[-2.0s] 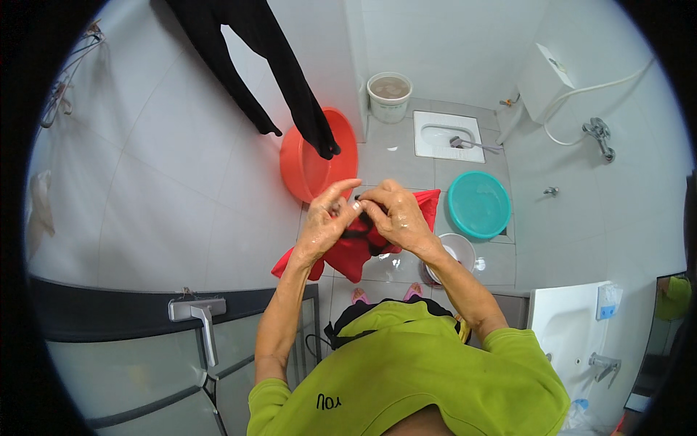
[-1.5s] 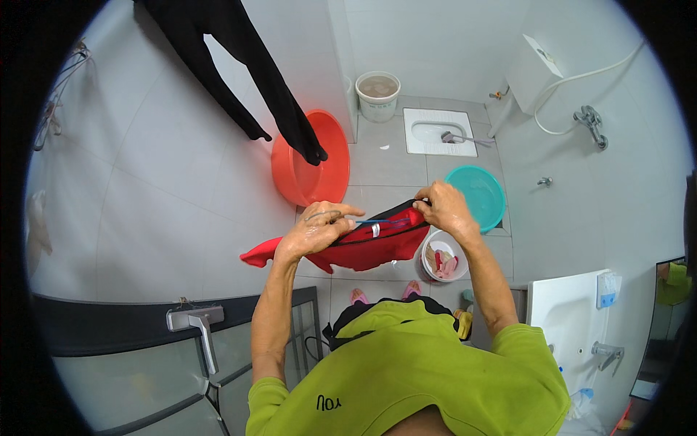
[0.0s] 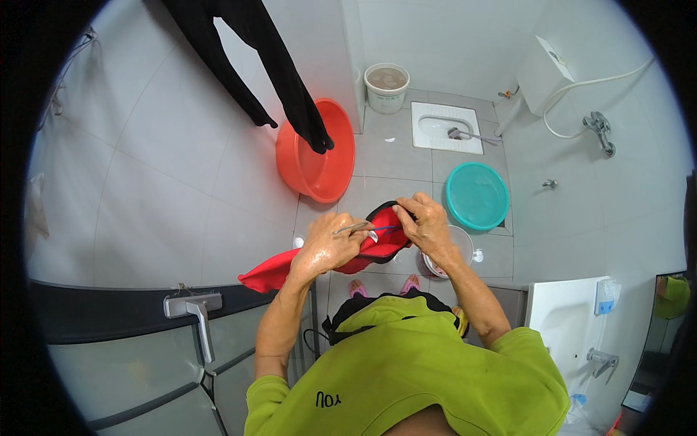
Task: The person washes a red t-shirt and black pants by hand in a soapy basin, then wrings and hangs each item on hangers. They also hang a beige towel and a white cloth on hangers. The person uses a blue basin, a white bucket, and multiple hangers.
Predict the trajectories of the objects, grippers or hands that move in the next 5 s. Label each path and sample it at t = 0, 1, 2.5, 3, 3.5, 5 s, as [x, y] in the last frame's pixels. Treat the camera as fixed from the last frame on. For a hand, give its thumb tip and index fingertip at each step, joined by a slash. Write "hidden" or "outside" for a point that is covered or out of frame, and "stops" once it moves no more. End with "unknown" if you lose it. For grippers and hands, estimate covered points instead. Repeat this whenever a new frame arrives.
red t-shirt with black collar: [354, 256] [345, 108] [261, 100] stops
thin blue wire hanger: [376, 229] outside hidden hidden hidden hidden
white bucket: [453, 251] [453, 251] [453, 251] [453, 251] [444, 258] [357, 252]
beige towel: [431, 255] [431, 255] [431, 255] [431, 255] [431, 255] [363, 280]
left hand: [363, 232]/[367, 229] [219, 152]/[180, 137] [300, 327]/[294, 323] [330, 345]/[326, 343] [338, 348]/[334, 347] [363, 261]/[364, 267]
right hand: [396, 210]/[396, 205] outside [289, 17]/[293, 8] [434, 284]/[431, 295] [435, 285]/[441, 285] [384, 268]/[394, 268]

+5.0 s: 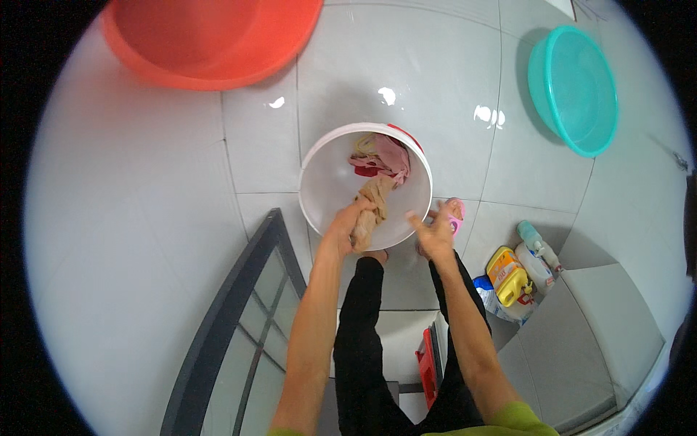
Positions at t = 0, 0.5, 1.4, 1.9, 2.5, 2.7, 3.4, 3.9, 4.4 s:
beige towel: [370, 209] [493, 315] [386, 257] [371, 227] [440, 293] [445, 262] hidden hidden hidden
left hand: [373, 203]/[373, 206] outside [416, 365]/[375, 324] [397, 299]/[355, 272] outside unknown

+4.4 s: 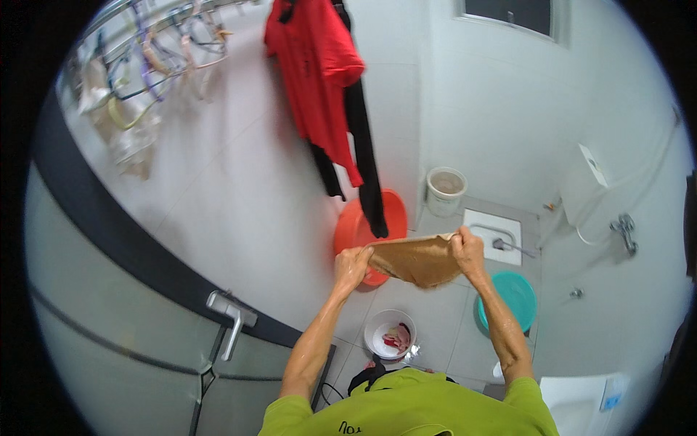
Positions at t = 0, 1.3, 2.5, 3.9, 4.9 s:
thin blue wire hanger: hidden [255, 22] outside [281, 15] [281, 15]
pale pink wire hanger: hidden [250, 24] [250, 24] [265, 13] [362, 138]
beige clothespin: hidden [218, 29] [218, 29] outside [245, 131]
right hand: [456, 233]/[456, 236] [266, 6]/[274, 9] outside outside/[294, 6] [466, 203]/[468, 200]

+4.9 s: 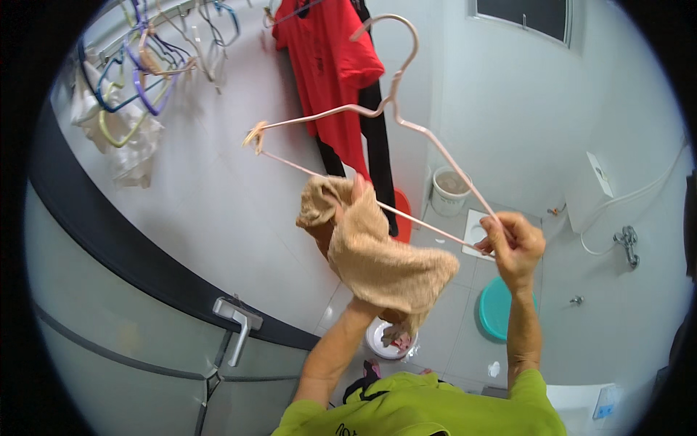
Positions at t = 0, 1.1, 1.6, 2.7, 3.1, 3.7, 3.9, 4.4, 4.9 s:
beige towel: hidden [412, 286] [437, 278] [430, 276] [459, 290] [432, 277] [424, 280] [421, 303] [446, 280]
pale pink wire hanger: [381, 147] [407, 184] [415, 213] [431, 216] [443, 207] [427, 198] [405, 203] [410, 240] [404, 214]
beige clothespin: [256, 135] [313, 168] [326, 211] [323, 254] [361, 268] [350, 277] [334, 282] [331, 298] [328, 294]
right hand: [485, 220]/[487, 218] [480, 243]/[472, 241] [495, 261]/[490, 259] [529, 228]/[525, 232] [530, 198]/[530, 194] [476, 245]/[477, 236] [460, 253]/[467, 238] [467, 243]/[465, 252] [506, 236]/[492, 239]

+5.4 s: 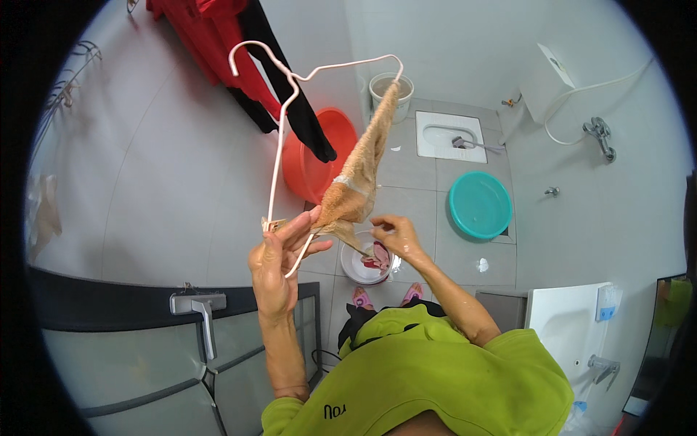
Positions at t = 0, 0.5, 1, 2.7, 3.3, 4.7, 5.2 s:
beige towel: [357, 174] [351, 182] [347, 189] [363, 248] [368, 236] [371, 239] [388, 204]
pale pink wire hanger: [310, 109] [299, 111] [293, 124] [373, 147] [384, 160] [302, 150] [285, 117]
beige clothespin: [273, 225] [266, 227] [270, 227] [321, 238] [337, 258] [375, 207] [359, 174]
left hand: [263, 233]/[306, 214] [265, 236]/[302, 214] [276, 231]/[304, 214] [333, 253]/[350, 246] [341, 267]/[352, 265] [218, 308]/[271, 317] [201, 266]/[244, 280]
right hand: [374, 230]/[374, 221] [365, 210]/[365, 201] [395, 185]/[397, 178] [332, 204]/[321, 178] [314, 266]/[314, 248] [460, 113]/[469, 73] [487, 47]/[444, 46]

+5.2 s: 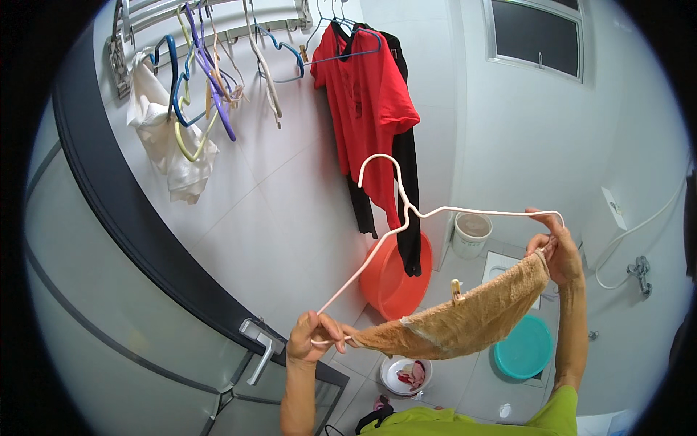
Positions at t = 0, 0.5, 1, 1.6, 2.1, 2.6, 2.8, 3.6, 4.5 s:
beige towel: [463, 318] [462, 289] [391, 139] [349, 128] [333, 146] stops
pale pink wire hanger: [423, 238] [419, 184] [348, 6] [329, 7] hidden hidden hidden hidden hidden
beige clothespin: [457, 291] [439, 241] [341, 54] [306, 54] hidden hidden hidden hidden hidden
yellow and white cloth: hidden hidden hidden hidden hidden [411, 359] [411, 359] [409, 355] [444, 346]
left hand: [303, 311]/[334, 337] [308, 263]/[330, 257] [327, 390]/[334, 387] [319, 397]/[326, 391] [340, 387]/[348, 389] [373, 412]/[379, 417] [389, 424]/[393, 431] [386, 399]/[392, 405] [426, 343]/[450, 357]
right hand: [554, 215]/[528, 210] [574, 153]/[548, 160] outside outside/[351, 2] [364, 80]/[380, 96] [434, 370]/[435, 371] [407, 378]/[407, 375] [408, 370]/[405, 364] [461, 331]/[442, 315]

